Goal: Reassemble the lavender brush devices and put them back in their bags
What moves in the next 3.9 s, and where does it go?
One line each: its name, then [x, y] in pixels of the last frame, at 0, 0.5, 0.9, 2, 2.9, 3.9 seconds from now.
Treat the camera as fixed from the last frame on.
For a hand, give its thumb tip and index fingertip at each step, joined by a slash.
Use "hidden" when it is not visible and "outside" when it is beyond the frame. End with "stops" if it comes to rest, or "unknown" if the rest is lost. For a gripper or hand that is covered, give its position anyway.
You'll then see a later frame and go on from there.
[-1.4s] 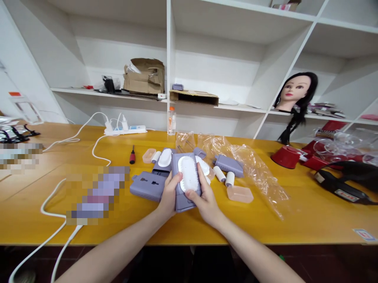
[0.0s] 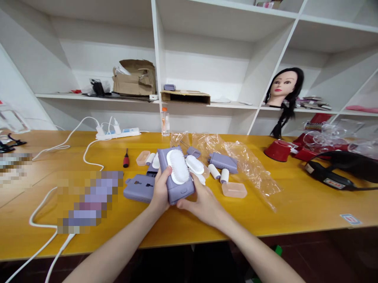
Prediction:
lavender device with white brush: [176, 175] [188, 179] [189, 185] [194, 196] [192, 202] [194, 203]
translucent plastic cap: [234, 189] [229, 188] [220, 193] [222, 197] stops
small white roller: [224, 176] [224, 176] [224, 176] [229, 170] [209, 169] [208, 176]
left hand: [171, 166]/[170, 158] [180, 168]/[190, 166] [186, 176]/[192, 170] [194, 191]/[199, 181] [191, 191]/[199, 186] [192, 195]/[201, 187]
right hand: [178, 202]/[187, 171] [230, 192]/[228, 184] [221, 189]/[215, 183] [231, 172]/[224, 159] [211, 170]/[201, 159] [210, 179]/[201, 169]

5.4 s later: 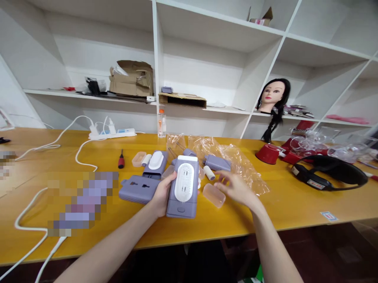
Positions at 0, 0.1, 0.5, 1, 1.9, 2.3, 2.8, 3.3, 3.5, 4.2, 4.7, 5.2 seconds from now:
lavender device with white brush: [184, 188] [183, 187] [191, 200] [191, 199] [188, 204] [189, 204] [191, 191] [199, 200] [197, 208] [203, 222] [199, 211] [201, 201]
translucent plastic cap: [214, 196] [214, 192] [215, 169] [203, 168] [200, 172] [201, 173] [197, 162] [204, 168] [209, 174] [226, 195] [214, 183] [215, 172]
small white roller: [188, 159] [187, 158] [205, 176] [202, 172] hidden hidden [197, 162] [204, 168] [208, 174] [225, 195] [221, 185] [218, 176]
clear plastic bag: [247, 171] [247, 171] [247, 171] [247, 171] [247, 171] [247, 171] [247, 171] [246, 174] [235, 162] [224, 162] [237, 160] [235, 154]
left hand: [178, 171]/[193, 175] [178, 171]/[193, 175] [188, 194]/[195, 188] [190, 191]/[198, 183] [190, 183]/[197, 191] [190, 183]/[199, 191] [185, 172]/[201, 177] [190, 178]/[209, 188] [190, 187]/[210, 193] [201, 199]/[205, 205] [196, 189]/[205, 197] [200, 192]/[206, 183]

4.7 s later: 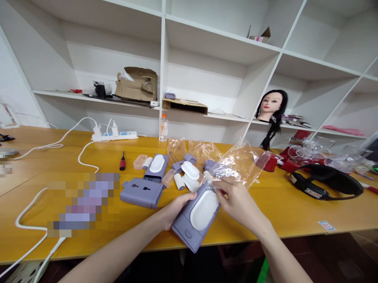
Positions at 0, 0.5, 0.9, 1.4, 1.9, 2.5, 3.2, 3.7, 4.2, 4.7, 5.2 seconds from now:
lavender device with white brush: [199, 215] [201, 205] [203, 202] [203, 199] [204, 184] [208, 189] [256, 182] [247, 179] [246, 178] [250, 179] [250, 179]
translucent plastic cap: [214, 188] [215, 177] [216, 173] [213, 173] [209, 162] [216, 165] hidden hidden hidden hidden hidden
small white roller: [221, 190] [218, 181] [215, 174] [213, 173] hidden hidden hidden hidden hidden hidden hidden
clear plastic bag: [237, 166] [235, 160] [227, 164] [223, 174] [207, 196] [207, 207] [263, 197] [257, 193] [255, 198] [256, 194] [256, 194]
lavender slotted device body: [215, 167] [215, 167] [215, 167] [215, 167] [215, 167] [215, 167] [215, 167] [215, 167] [215, 167] [219, 167] [202, 182]
left hand: [196, 193]/[205, 201] [201, 196]/[206, 188] [198, 193]/[202, 188] [195, 196]/[198, 181] [203, 207]/[197, 171] [200, 211]/[199, 193] [204, 225]/[212, 216] [204, 226]/[209, 221] [205, 228]/[209, 225] [204, 222]/[208, 222] [189, 191]/[193, 176]
right hand: [219, 189]/[212, 189] [211, 197]/[208, 184] [233, 174]/[219, 171] [216, 182]/[210, 181] [209, 191]/[203, 192] [216, 192]/[209, 187] [261, 182]/[260, 180] [254, 177]/[252, 179] [236, 174]/[237, 167] [222, 178]/[224, 161] [208, 185]/[205, 164]

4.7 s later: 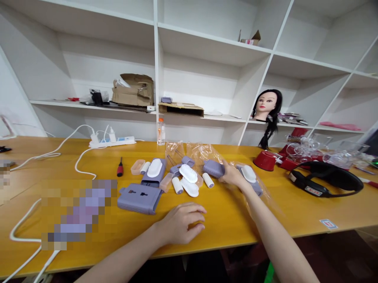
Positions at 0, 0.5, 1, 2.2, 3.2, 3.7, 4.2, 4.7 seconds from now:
lavender slotted device body: [214, 169] [194, 185] [178, 175] [145, 147] [157, 154] [162, 157] [163, 158] [165, 160]
lavender end cap: [188, 161] [188, 161] [188, 161] [188, 161] [188, 161] [184, 160] [191, 155] [198, 178]
left hand: [202, 226]/[205, 225] [186, 195]/[189, 179] [177, 178]/[176, 173] [133, 149]/[149, 147] [151, 152]/[154, 153] [159, 154]/[161, 157] [158, 155]/[161, 156] [160, 157]/[162, 157]
right hand: [220, 179]/[222, 162] [204, 187]/[201, 166] [206, 181]/[205, 176] [204, 172]/[206, 172] [199, 169]/[200, 167] [181, 159]/[188, 161] [196, 150]/[194, 150] [212, 171]/[203, 169]

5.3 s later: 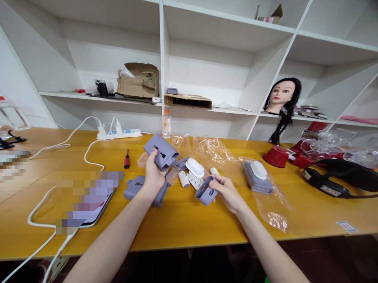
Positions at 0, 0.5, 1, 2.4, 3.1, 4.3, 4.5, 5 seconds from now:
lavender slotted device body: [161, 152] [179, 158] [185, 163] [190, 166] [186, 164] [190, 165] stops
left hand: [158, 150]/[159, 149] [178, 158]/[176, 154] [184, 161]/[183, 158] [191, 165]/[188, 159] [185, 162]/[185, 158] [188, 164]/[186, 157] [189, 164]/[187, 157] [191, 167]/[186, 158]

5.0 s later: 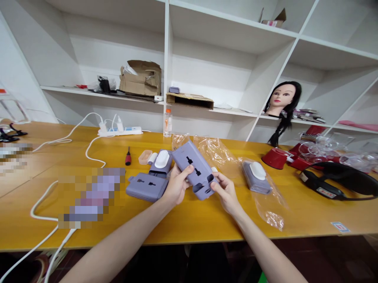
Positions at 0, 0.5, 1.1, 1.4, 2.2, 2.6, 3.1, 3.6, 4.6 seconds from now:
lavender slotted device body: [193, 165] [193, 166] [193, 162] [189, 160] [188, 157] [187, 158] [192, 160] [194, 162] [187, 163]
lavender end cap: [205, 189] [207, 190] [204, 187] [199, 183] [204, 181] [204, 182] [205, 184] [207, 182] [202, 179]
left hand: [193, 165]/[188, 157] [193, 166]/[189, 158] [199, 170]/[192, 159] [194, 166]/[192, 161] [193, 163]/[192, 157] [194, 165]/[191, 160] [197, 170]/[194, 163] [200, 171]/[197, 165] [188, 162]/[190, 158]
right hand: [211, 182]/[208, 178] [212, 182]/[210, 180] [205, 179]/[204, 169] [201, 178]/[201, 167] [200, 182]/[206, 167] [201, 182]/[205, 169] [203, 182]/[209, 167] [206, 178]/[209, 165] [201, 187]/[194, 176]

